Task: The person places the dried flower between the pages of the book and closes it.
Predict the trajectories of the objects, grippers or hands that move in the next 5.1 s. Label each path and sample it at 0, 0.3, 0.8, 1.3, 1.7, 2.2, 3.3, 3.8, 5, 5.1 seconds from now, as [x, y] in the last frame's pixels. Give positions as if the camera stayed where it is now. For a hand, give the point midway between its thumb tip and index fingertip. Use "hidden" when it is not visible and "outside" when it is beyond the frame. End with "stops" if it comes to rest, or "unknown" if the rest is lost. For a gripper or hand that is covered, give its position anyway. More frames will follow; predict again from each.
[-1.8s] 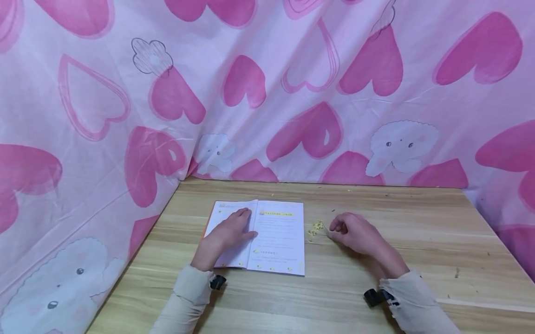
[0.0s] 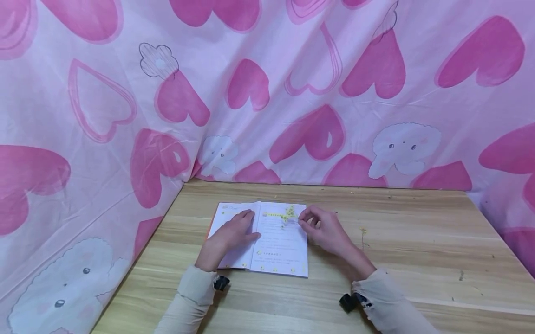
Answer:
right hand: [301, 224] [292, 224] [289, 229] [296, 222] [305, 216] stops

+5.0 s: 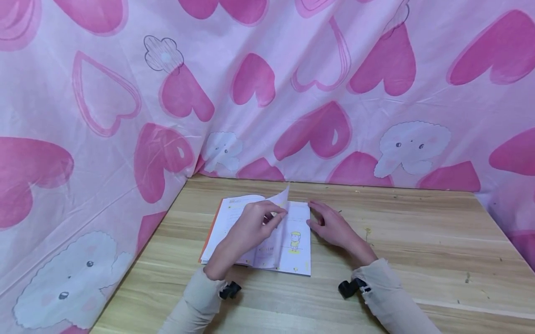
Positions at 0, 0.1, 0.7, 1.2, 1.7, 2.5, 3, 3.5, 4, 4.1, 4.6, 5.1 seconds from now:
single-stem dried flower: [368, 235] [368, 235] [368, 235] [368, 235] [368, 235] [368, 235] [368, 235] [368, 235] [368, 235] [365, 248] [341, 218] [329, 222]
left hand: [286, 216] [283, 212] [266, 206] [242, 207] [235, 223] [254, 217] stops
right hand: [309, 213] [310, 213] [309, 213] [309, 213] [309, 213] [309, 214] [313, 218] [343, 231] [363, 233] [361, 232] [341, 228] [333, 229]

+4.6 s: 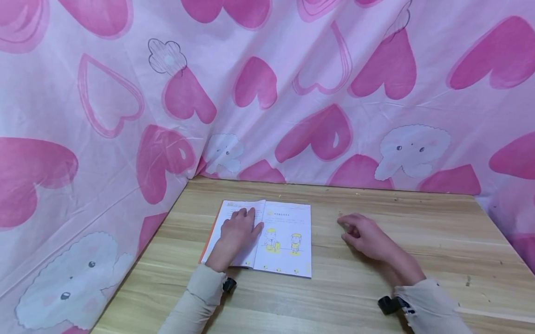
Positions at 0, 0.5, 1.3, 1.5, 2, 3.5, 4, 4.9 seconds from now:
single-stem dried flower: [342, 220] [330, 223] [331, 227] [331, 227] hidden [286, 215] [283, 223] [284, 227]
right hand: [342, 230] [334, 231] [349, 239] [351, 240] [344, 235] [297, 229] [292, 231] [307, 218]

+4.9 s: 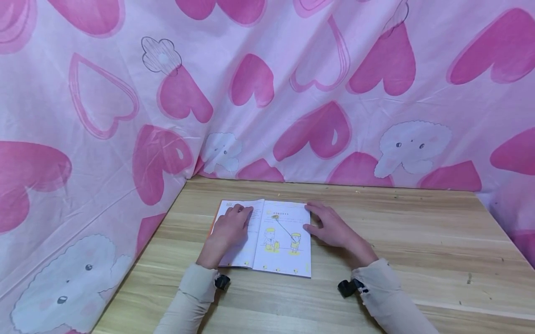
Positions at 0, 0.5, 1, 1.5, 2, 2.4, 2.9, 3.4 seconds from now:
orange-covered book: [259, 238] [260, 237] [261, 236] [263, 234] [274, 236] [282, 238] stops
left hand: [250, 217] [231, 219] [239, 211] [240, 199] [266, 206] [293, 222] [314, 242] [311, 242]

